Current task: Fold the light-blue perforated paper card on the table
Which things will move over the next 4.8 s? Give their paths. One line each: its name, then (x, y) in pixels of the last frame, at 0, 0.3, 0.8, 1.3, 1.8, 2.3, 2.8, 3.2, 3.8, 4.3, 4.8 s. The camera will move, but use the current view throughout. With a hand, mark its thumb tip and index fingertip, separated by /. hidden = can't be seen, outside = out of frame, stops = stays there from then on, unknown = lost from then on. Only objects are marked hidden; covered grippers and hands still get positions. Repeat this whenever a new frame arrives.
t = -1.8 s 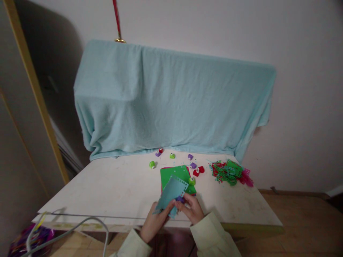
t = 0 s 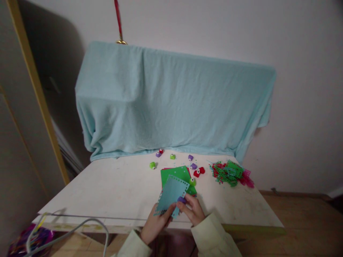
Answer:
left hand: (174, 204)/(175, 216) (174, 204)/(172, 215) (173, 204)/(174, 210) (174, 204)/(174, 211) (176, 206)/(177, 209) (175, 204)/(174, 215) (173, 205)/(172, 217) (174, 204)/(171, 219) unknown

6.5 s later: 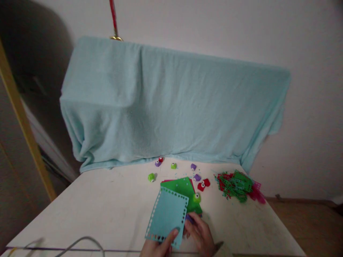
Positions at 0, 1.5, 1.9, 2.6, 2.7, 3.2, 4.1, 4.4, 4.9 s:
purple monster paper punch: (189, 218) (189, 235) (188, 238) (189, 227) (188, 229) (193, 217) (186, 207) stops
purple monster paper punch: (197, 178) (197, 178) (197, 178) (197, 178) (197, 178) (197, 178) (200, 175) (193, 213) (188, 222)
left hand: (175, 232)/(176, 226) (179, 235)/(174, 252) (178, 237)/(174, 256) (177, 231)/(171, 254) (177, 231)/(171, 254) (175, 231)/(172, 249) stops
right hand: (187, 222)/(184, 219) (189, 226)/(186, 226) (191, 227)/(187, 228) (192, 221)/(189, 233) (189, 221)/(186, 229) (186, 216)/(187, 212) (197, 181)/(199, 178) (195, 219)/(193, 213) (190, 225)/(187, 224)

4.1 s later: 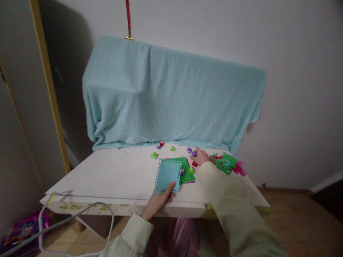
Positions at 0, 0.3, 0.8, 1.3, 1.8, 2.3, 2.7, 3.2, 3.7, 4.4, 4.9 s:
purple monster paper punch: (194, 153) (188, 174) (183, 181) (183, 181) (184, 181) (181, 182) (180, 185) stops
right hand: (191, 157)/(194, 154) (189, 174)/(188, 172) (185, 180)/(183, 181) (185, 180)/(183, 180) (186, 179)/(184, 180) (182, 184)/(181, 182) (181, 187)/(180, 185) (179, 190)/(181, 184) stops

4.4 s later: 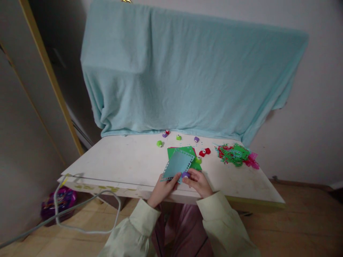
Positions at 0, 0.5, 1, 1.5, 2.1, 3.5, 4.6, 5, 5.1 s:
light-blue perforated paper card: (178, 165) (179, 166) (180, 168) (179, 168) (175, 164) (174, 164) stops
purple monster paper punch: (185, 175) (185, 176) (186, 175) (186, 175) (190, 172) (205, 162) (196, 158) (193, 156) (193, 156)
red monster paper punch: (167, 132) (167, 132) (167, 132) (167, 132) (167, 132) (167, 132) hidden hidden (179, 114)
left hand: (179, 175)/(176, 185) (179, 175)/(179, 182) (180, 175)/(178, 185) (181, 176)/(178, 184) (178, 172)/(175, 184) (176, 172)/(175, 183) (172, 169)/(175, 174) stops
right hand: (184, 179)/(185, 175) (184, 180)/(184, 174) (185, 178)/(184, 174) (185, 178)/(185, 175) (195, 167)/(189, 169) (203, 165)/(202, 161) unknown

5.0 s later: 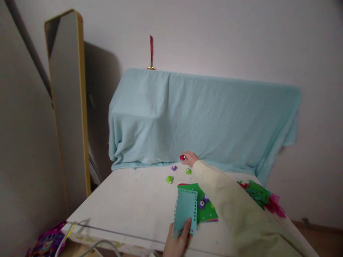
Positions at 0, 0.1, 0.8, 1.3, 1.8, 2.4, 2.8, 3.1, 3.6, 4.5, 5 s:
light-blue perforated paper card: (186, 210) (185, 209) (185, 211) (182, 212) (190, 211) (190, 204) (197, 207) stops
red monster paper punch: hidden (192, 155) (204, 217) (203, 218) (200, 224) (199, 232) (201, 230) (202, 230) (202, 235) (205, 231) (207, 230)
left hand: (189, 221)/(189, 225) (189, 221)/(189, 224) (192, 227)/(192, 221) (187, 230)/(189, 222) (192, 224)/(195, 224) (193, 224)/(195, 230) (193, 225)/(195, 231) (194, 223)/(196, 235) (192, 222)/(193, 235) (193, 223)/(195, 234) (195, 223)/(199, 235)

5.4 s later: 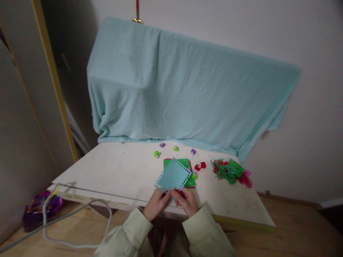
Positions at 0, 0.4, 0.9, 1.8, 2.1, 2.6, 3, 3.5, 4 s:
light-blue perforated paper card: (174, 176) (174, 180) (175, 181) (167, 178) (166, 177) (167, 177) (169, 178) (170, 180) (165, 175)
left hand: (174, 190)/(177, 192) (174, 193)/(177, 192) (173, 192)/(177, 191) (171, 189)/(173, 188) (171, 189)/(173, 185) (172, 189)/(173, 190) stops
right hand: (174, 193)/(174, 196) (172, 197)/(172, 198) (171, 200)/(177, 204) (182, 192)/(179, 200) (184, 191)/(180, 199) (182, 189)/(176, 199) (177, 193)/(173, 202) (173, 199)/(173, 206) (177, 195)/(177, 205)

